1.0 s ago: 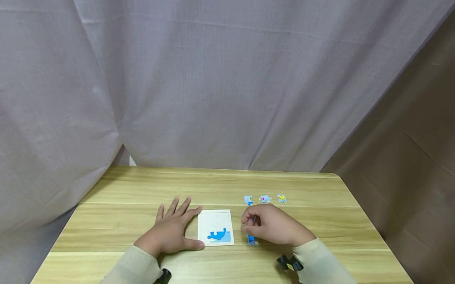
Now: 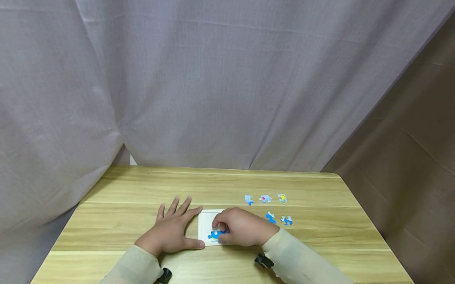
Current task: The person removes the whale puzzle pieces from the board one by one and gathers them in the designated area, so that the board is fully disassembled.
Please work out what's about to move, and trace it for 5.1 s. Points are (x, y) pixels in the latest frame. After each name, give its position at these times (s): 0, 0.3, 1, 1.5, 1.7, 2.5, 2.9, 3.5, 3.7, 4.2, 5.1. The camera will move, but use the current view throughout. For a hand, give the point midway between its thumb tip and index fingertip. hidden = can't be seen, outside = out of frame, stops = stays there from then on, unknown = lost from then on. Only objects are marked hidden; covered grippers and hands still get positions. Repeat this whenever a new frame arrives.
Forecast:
blue whale edge puzzle piece: (215, 236) (215, 236) (215, 236) (215, 235) (215, 235) (214, 237) (214, 236) (226, 230) (236, 226) (262, 219) (273, 231)
right hand: (225, 232) (221, 233) (224, 235) (224, 234) (224, 234) (223, 232) (223, 231) (237, 224) (247, 222) (273, 216) (283, 225)

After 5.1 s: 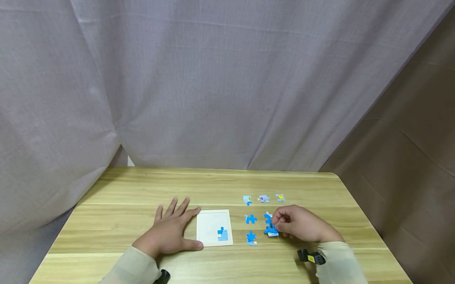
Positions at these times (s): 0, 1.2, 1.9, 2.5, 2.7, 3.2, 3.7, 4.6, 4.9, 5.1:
light blue corner puzzle piece: (223, 235) (223, 235) (223, 235) (223, 235) (222, 234) (223, 236) (223, 235) (257, 219) (279, 214) (287, 218)
right hand: (281, 225) (278, 226) (250, 221) (231, 227) (231, 231) (233, 234) (232, 233) (263, 213) (284, 208) (292, 212)

